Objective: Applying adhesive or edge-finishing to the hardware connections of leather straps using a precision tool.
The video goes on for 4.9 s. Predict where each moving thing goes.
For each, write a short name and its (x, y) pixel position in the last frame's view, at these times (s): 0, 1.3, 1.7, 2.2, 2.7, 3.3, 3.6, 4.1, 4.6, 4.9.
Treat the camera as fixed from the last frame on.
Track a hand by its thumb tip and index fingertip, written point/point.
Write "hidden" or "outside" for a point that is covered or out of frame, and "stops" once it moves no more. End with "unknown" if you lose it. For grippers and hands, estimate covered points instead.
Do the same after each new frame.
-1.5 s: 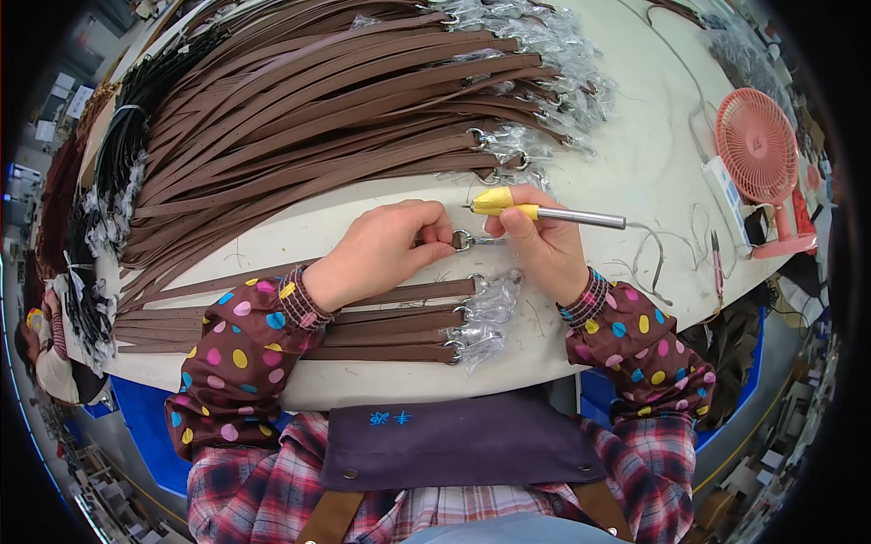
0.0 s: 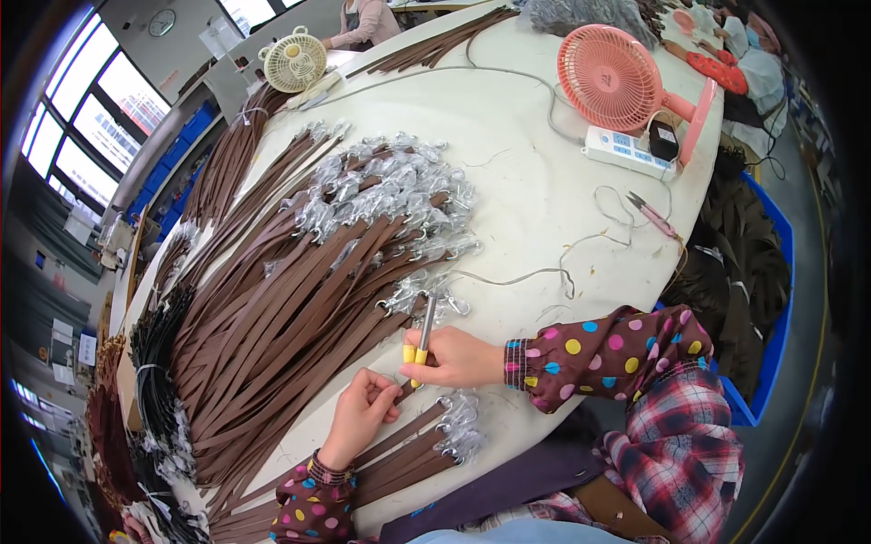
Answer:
yellow and silver corded heat pen: (425, 340) (448, 334) (444, 340) (445, 342) (440, 338) (439, 334) (437, 338) (437, 336) (436, 340) (444, 328)
brown strap with metal clasp: (302, 466) (308, 462) (299, 463) (300, 462) (296, 464) (299, 464) (298, 465) (295, 464) (303, 462) (310, 449)
right hand: (403, 370)/(414, 360) (423, 368)/(432, 359) (421, 374)/(431, 364) (422, 375)/(431, 366) (418, 370)/(427, 361) (415, 368)/(424, 359) (415, 372)/(423, 361) (415, 370)/(423, 357) (412, 370)/(420, 359) (413, 362)/(422, 348)

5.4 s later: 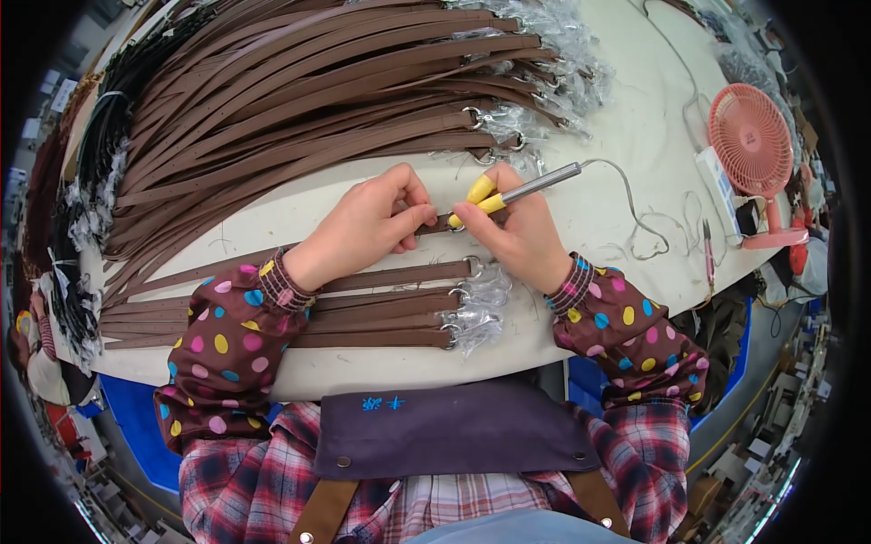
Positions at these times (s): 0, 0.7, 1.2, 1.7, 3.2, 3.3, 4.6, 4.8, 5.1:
yellow and silver corded heat pen: (514, 194) (512, 194) (513, 194) hidden (517, 190) (518, 191) (533, 203) (521, 215) (515, 218)
brown strap with metal clasp: (264, 256) (261, 257) (262, 254) (262, 255) (260, 256) (259, 256) (273, 228) (269, 256) (291, 249)
left hand: (431, 210)/(418, 210) (431, 208)/(417, 210) (432, 210)/(418, 210) (431, 209)/(417, 211) (426, 203)/(415, 203) (425, 204)/(414, 203) (398, 208)/(401, 189) (413, 235)/(407, 205) (453, 232)/(450, 208)

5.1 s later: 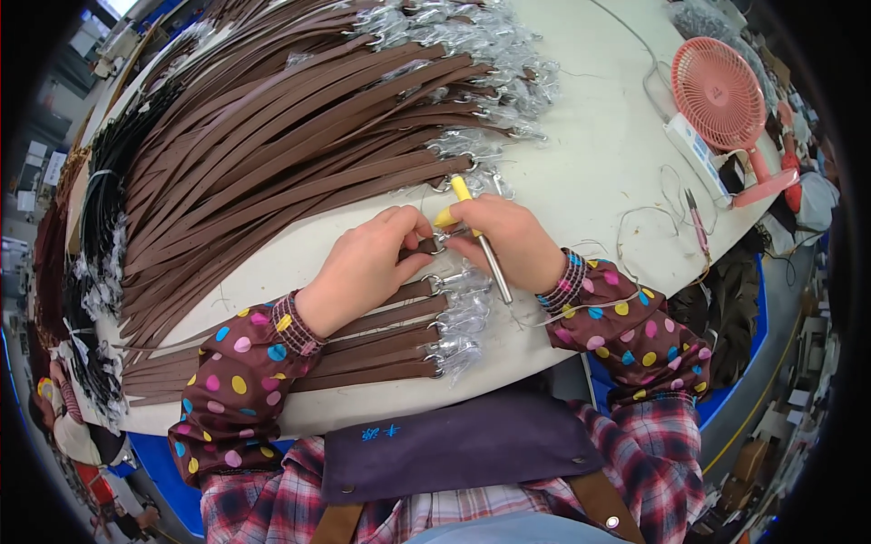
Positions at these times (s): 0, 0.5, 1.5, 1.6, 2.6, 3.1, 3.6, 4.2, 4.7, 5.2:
yellow and silver corded heat pen: (480, 237) (515, 207) (484, 211) (484, 211) (482, 212) (485, 208) (483, 207) (485, 206) (505, 209) (504, 198)
left hand: (425, 262)/(418, 240) (417, 249)/(402, 247) (415, 242)/(401, 244) (415, 242)/(401, 244) (416, 241)/(402, 243) (414, 240)/(400, 242) (408, 232)/(396, 236) (405, 233)/(391, 231) (407, 275)/(397, 258) (423, 259)/(411, 248)
right hand: (452, 243)/(448, 219) (457, 218)/(446, 205) (429, 232)/(452, 227) (429, 233)/(452, 227) (429, 232)/(452, 227) (429, 228)/(453, 220) (425, 226)/(451, 214) (428, 227)/(449, 216) (444, 224)/(460, 214) (448, 212)/(462, 210)

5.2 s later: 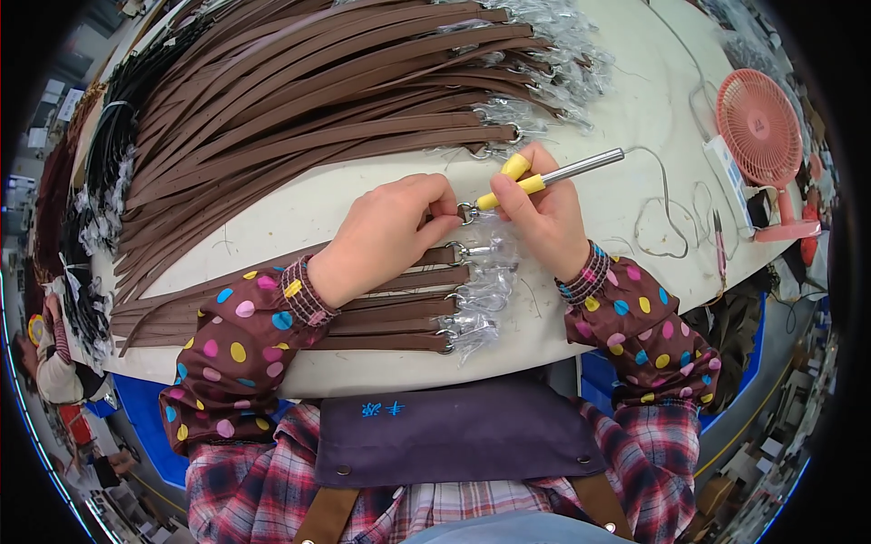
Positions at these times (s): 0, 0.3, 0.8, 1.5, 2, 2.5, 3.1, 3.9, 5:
yellow and silver corded heat pen: (550, 178) (530, 190) (526, 191) (525, 191) (525, 187) (525, 187) (529, 190) (474, 194) (531, 254)
brown strap with metal clasp: (286, 260) (279, 261) (279, 260) (277, 261) (275, 262) (275, 261) (275, 265) (386, 235) (282, 291)
left hand: (452, 226)/(441, 213) (442, 211)/(427, 209) (444, 211)/(429, 210) (446, 209)/(430, 208) (439, 197)/(427, 200) (437, 196)/(424, 198) (439, 207)/(422, 198) (405, 182)/(395, 196) (452, 341)/(477, 250)
right hand: (491, 181)/(503, 183) (471, 201)/(490, 195) (466, 206)/(488, 195) (465, 204)/(488, 196) (466, 198)/(489, 188) (464, 196)/(488, 188) (468, 196)/(483, 188) (444, 204)/(449, 176) (490, 250)/(489, 234)

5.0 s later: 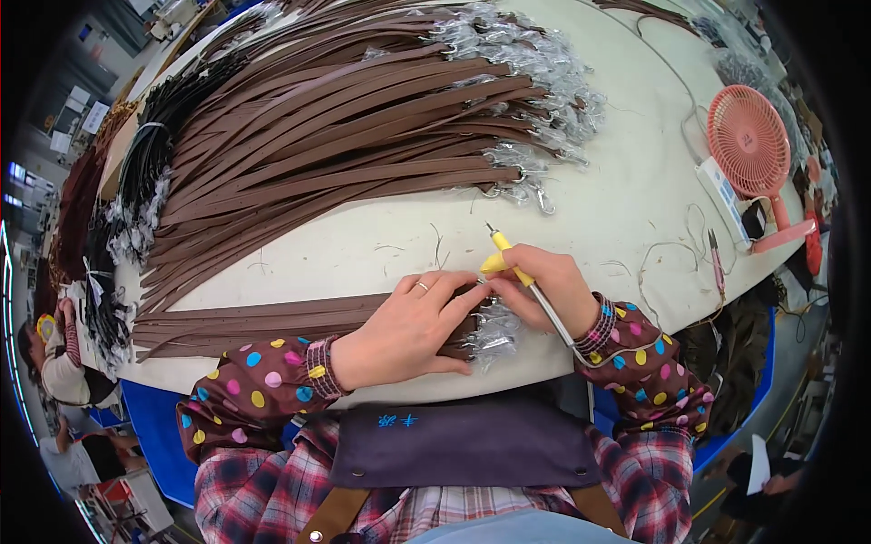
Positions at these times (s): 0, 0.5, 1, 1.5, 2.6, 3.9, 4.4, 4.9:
yellow and silver corded heat pen: (533, 287) (554, 268) (578, 259) (554, 264) (511, 254) (520, 227) stops
brown strap with metal clasp: (306, 307) (351, 309) stops
brown strap with metal clasp: hidden (299, 212) (345, 212) (279, 273) (299, 264) stops
left hand: (459, 368)/(484, 284) (381, 197)/(384, 174) (328, 221)/(332, 210) (394, 243)/(400, 224) (441, 263)/(433, 241) (442, 243)/(433, 243) stops
right hand: (496, 283)/(495, 269) (514, 254)/(514, 241) (536, 238)/(536, 224) (514, 245)/(513, 232) (483, 255)/(482, 233) (470, 242)/(485, 229) stops

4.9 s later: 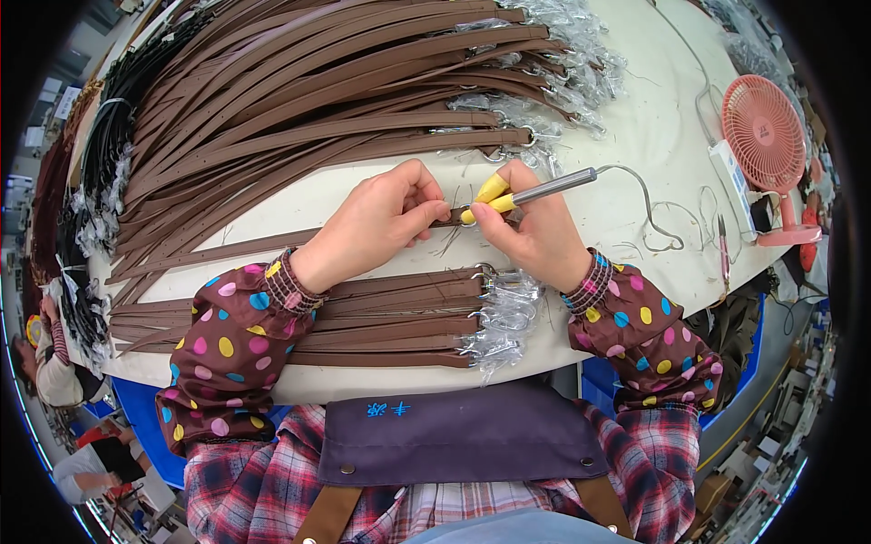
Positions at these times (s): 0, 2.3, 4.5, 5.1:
yellow and silver corded heat pen: (527, 196) (545, 212) (527, 205) (528, 197)
left hand: (444, 208)/(433, 207) (436, 233)/(428, 210) (444, 210)/(430, 209) (440, 198)/(426, 197)
right hand: (472, 212)/(493, 195) (493, 203)/(492, 185) (465, 216)/(491, 208) (467, 206)/(490, 197)

